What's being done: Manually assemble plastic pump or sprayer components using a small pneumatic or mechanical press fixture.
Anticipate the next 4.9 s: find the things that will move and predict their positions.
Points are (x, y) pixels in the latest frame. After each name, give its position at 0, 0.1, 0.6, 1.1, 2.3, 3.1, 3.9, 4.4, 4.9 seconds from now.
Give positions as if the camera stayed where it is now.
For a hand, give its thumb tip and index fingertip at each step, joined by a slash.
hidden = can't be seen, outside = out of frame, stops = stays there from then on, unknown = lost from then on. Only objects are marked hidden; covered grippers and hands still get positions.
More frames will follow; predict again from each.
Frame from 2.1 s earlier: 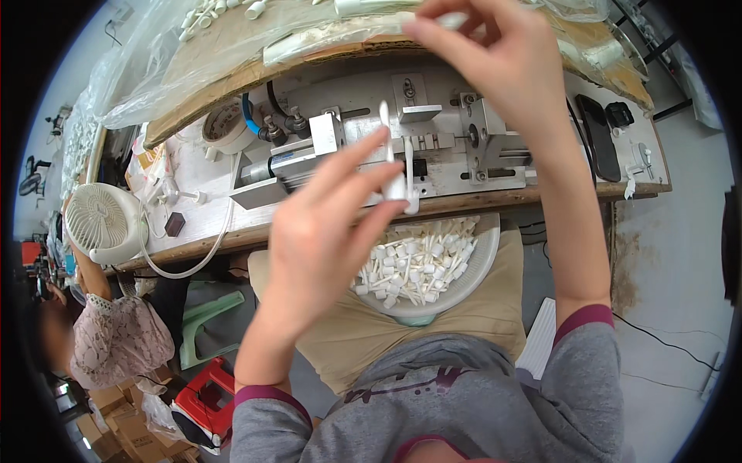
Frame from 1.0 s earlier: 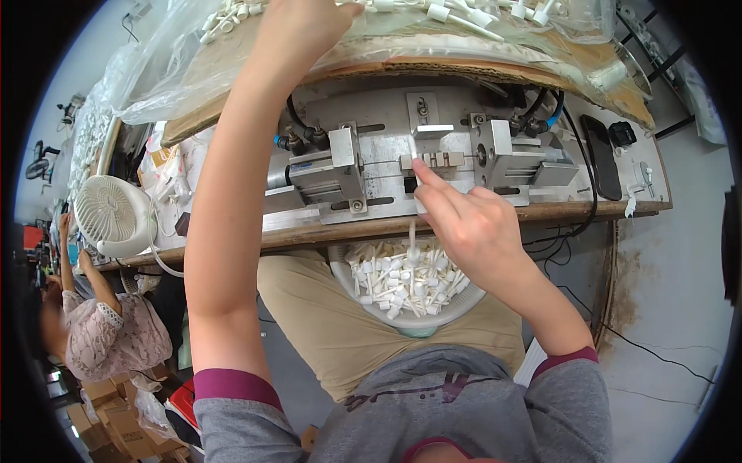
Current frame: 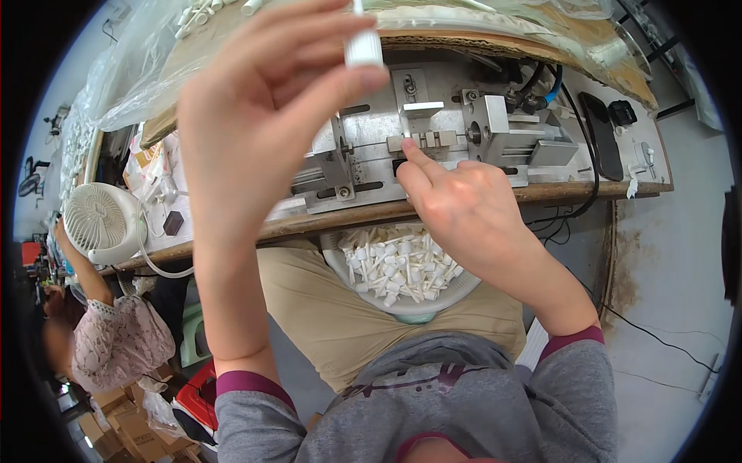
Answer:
white plastic long-nozzle sprayer head: (363, 41) (381, 91) (413, 134) (417, 133) hidden hidden hidden hidden hidden
white plastic long-nozzle sprayer head: hidden hidden hidden (474, 16) (410, 149) hidden hidden hidden hidden
white plastic long-nozzle sprayer head: hidden hidden hidden hidden hidden hidden (424, 182) (407, 160) hidden
left hand: (378, 64)/(376, 20) (370, 141)/(380, 85) (416, 203)/(412, 179) (428, 200)/(420, 189) outside (414, 199)/(416, 174) outside outside (415, 118)/(389, 73)
right hand: (427, 199)/(425, 182) (422, 195)/(427, 171) outside/(476, 5) (455, 20)/(463, 9) (420, 198)/(421, 180) (444, 7)/outside (430, 224)/(435, 202) (421, 197)/(418, 175) (488, 461)/(462, 456)

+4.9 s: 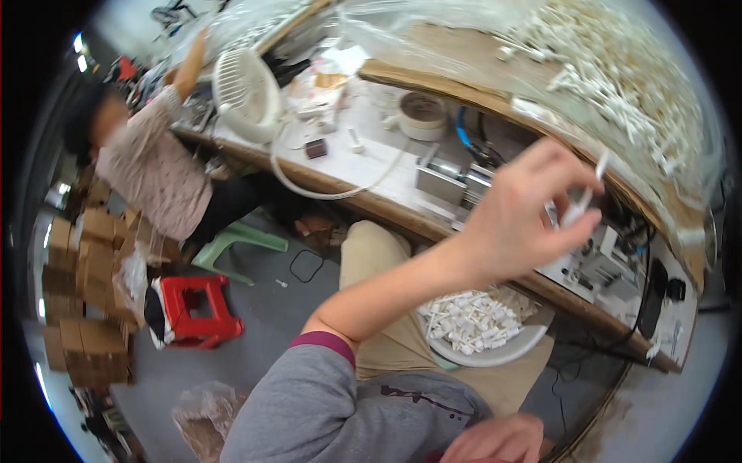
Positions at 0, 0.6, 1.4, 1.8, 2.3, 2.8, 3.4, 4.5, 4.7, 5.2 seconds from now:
white plastic long-nozzle sprayer head: (584, 197) (559, 274) (537, 299) (532, 285) (529, 270) (536, 235) (537, 233) hidden hidden hidden
white plastic long-nozzle sprayer head: hidden hidden hidden hidden hidden hidden hidden (569, 103) (575, 105) (537, 239)
white plastic long-nozzle sprayer head: hidden hidden hidden hidden hidden hidden hidden (588, 117) (610, 109) (646, 165)
left hand: (588, 217)/(592, 187) (552, 306)/(546, 299) (535, 324)/(533, 317) (524, 320)/(530, 300) (518, 297)/(533, 278) (521, 267)/(532, 252) (524, 264)/(532, 251) (566, 106)/(563, 86) (570, 104)/(566, 85) (519, 264)/(535, 248)
right hand: outside outside outside outside outside (412, 437)/(412, 453) (626, 106)/(628, 88) (596, 132)/(600, 115) (612, 122)/(614, 112) (639, 170)/(645, 156)

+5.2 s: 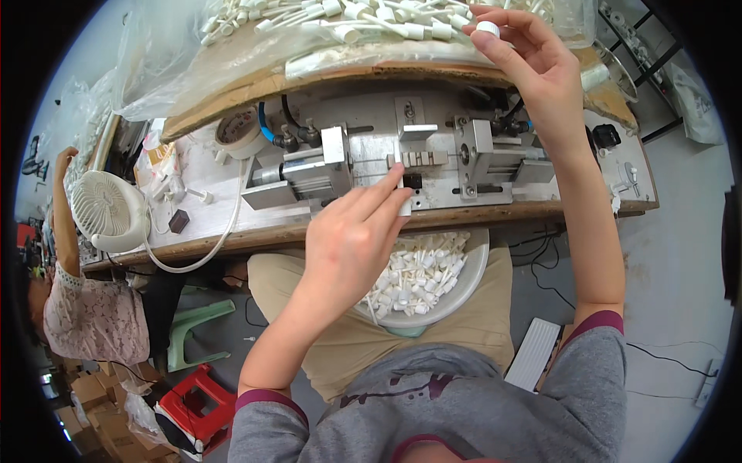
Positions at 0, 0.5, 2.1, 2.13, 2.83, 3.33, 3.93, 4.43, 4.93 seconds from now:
white plastic long-nozzle sprayer head: (486, 30) (471, 69) hidden hidden hidden hidden hidden hidden hidden
white plastic long-nozzle sprayer head: hidden hidden hidden hidden hidden (372, 174) (358, 197) (407, 171) (412, 176)
white plastic long-nozzle sprayer head: hidden hidden hidden hidden hidden hidden (396, 217) (454, 211) (442, 172)
left hand: (397, 215)/(403, 190) (407, 212)/(409, 191) (409, 197)/(403, 169) (408, 207)/(405, 179) (419, 212)/(416, 177) (378, 216)/(379, 184) (358, 233)/(362, 203) (405, 210)/(410, 187) (391, 98)/(387, 64)
right hand: (479, 39)/(480, 21) (468, 94)/(469, 62) (422, 32)/(423, 18) (416, 35)/(418, 22) (466, 18)/(466, 13) (423, 179)/(423, 164) (412, 245)/(401, 227) (453, 244)/(460, 221) (444, 210)/(447, 185)

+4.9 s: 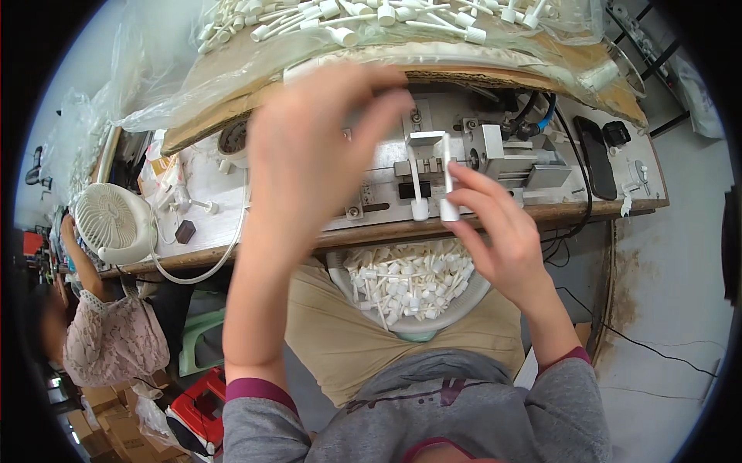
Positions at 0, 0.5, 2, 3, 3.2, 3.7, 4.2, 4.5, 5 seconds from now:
white plastic long-nozzle sprayer head: (448, 183) (410, 180) hidden hidden hidden hidden hidden hidden hidden
white plastic long-nozzle sprayer head: hidden hidden (324, 33) (404, 190) (409, 185) (411, 193) hidden hidden hidden
white plastic long-nozzle sprayer head: hidden hidden hidden (407, 16) (419, 24) (432, 146) (367, 203) (367, 212) (365, 218)
white plastic long-nozzle sprayer head: hidden hidden hidden hidden hidden (440, 107) (427, 162) (410, 198) (408, 190)
left hand: (390, 108)/(385, 72) (318, 24)/(313, 14) (345, 43)/(322, 16) (407, 224)/(411, 203) (412, 222)/(413, 201) (422, 207)/(414, 161) (384, 238)/(363, 195) (380, 245)/(365, 208) (375, 248)/(364, 216)
right hand: (450, 222)/(453, 197) (426, 223)/(423, 209) (437, 228)/(435, 208) (408, 24)/(409, 5) (433, 29)/(428, 15) (467, 145)/(453, 120) (415, 202)/(422, 190) (412, 231)/(408, 209) (417, 223)/(409, 198)

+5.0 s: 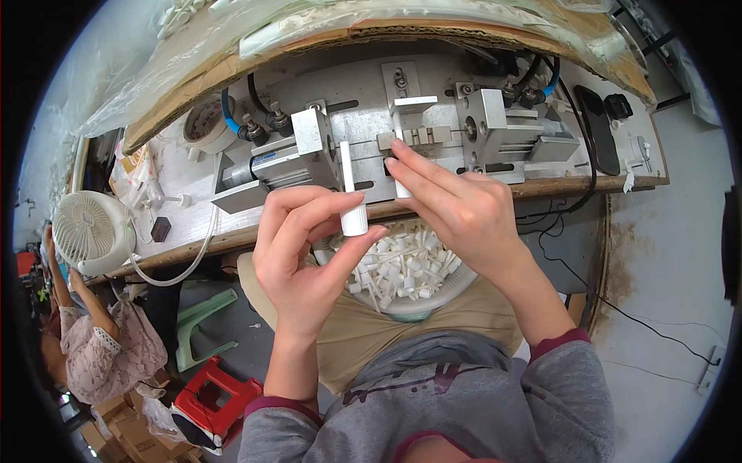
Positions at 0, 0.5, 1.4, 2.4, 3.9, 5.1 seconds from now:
white plastic long-nozzle sprayer head: (351, 197) (398, 243) hidden hidden hidden hidden
white plastic long-nozzle sprayer head: (400, 162) (415, 168) (633, 133) hidden hidden hidden
white plastic long-nozzle sprayer head: hidden hidden hidden outside (404, 153) hidden
white plastic long-nozzle sprayer head: hidden hidden hidden hidden (502, 171) (404, 154)
white plastic long-nozzle sprayer head: hidden hidden hidden outside (488, 184) (537, 172)
left hand: (364, 230)/(349, 195) (406, 278)/(402, 244) (416, 286)/(401, 228) (431, 290)/(436, 249) (407, 200)/(409, 173) (411, 199)/(411, 173)
right hand: (411, 199)/(401, 172) (425, 236)/(413, 191) (631, 125)/(639, 129) outside (482, 203)/(487, 176) (515, 223)/(527, 152)

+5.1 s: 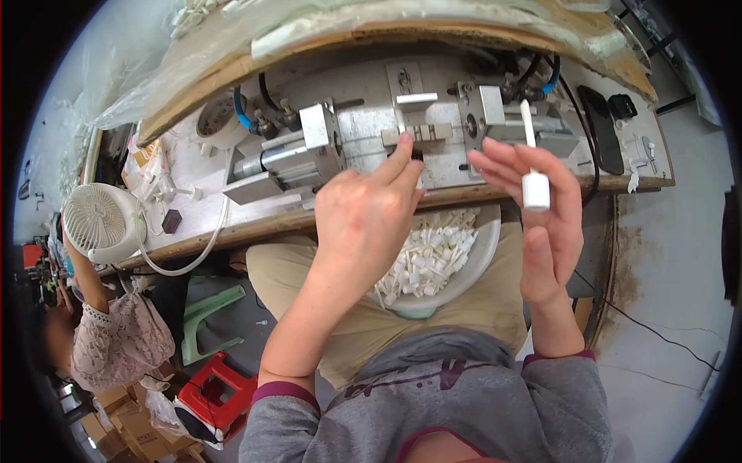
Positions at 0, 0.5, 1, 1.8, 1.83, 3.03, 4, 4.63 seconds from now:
white plastic long-nozzle sprayer head: (407, 150) (402, 175) hidden hidden hidden hidden hidden hidden
white plastic long-nozzle sprayer head: (532, 164) (451, 158) (405, 156) (406, 155) (405, 155) hidden hidden hidden
white plastic long-nozzle sprayer head: hidden hidden outside (305, 39) (311, 62) (407, 148) hidden hidden
white plastic long-nozzle sprayer head: hidden hidden hidden hidden hidden hidden outside (431, 175)
bunch of white plastic sprayer heads: hidden hidden hidden hidden hidden outside outside (394, 195)
left hand: (414, 194)/(414, 169) outside outside (315, 94)/(314, 35) (320, 117)/(319, 54) (412, 191)/(409, 170) (410, 75)/(404, 41) (381, 169)/(422, 176)
right hand: (511, 214)/(523, 145) (451, 201)/(460, 173) (424, 191)/(421, 180) (411, 178)/(418, 155) (407, 171)/(418, 145) outside outside (433, 228)/(428, 186)

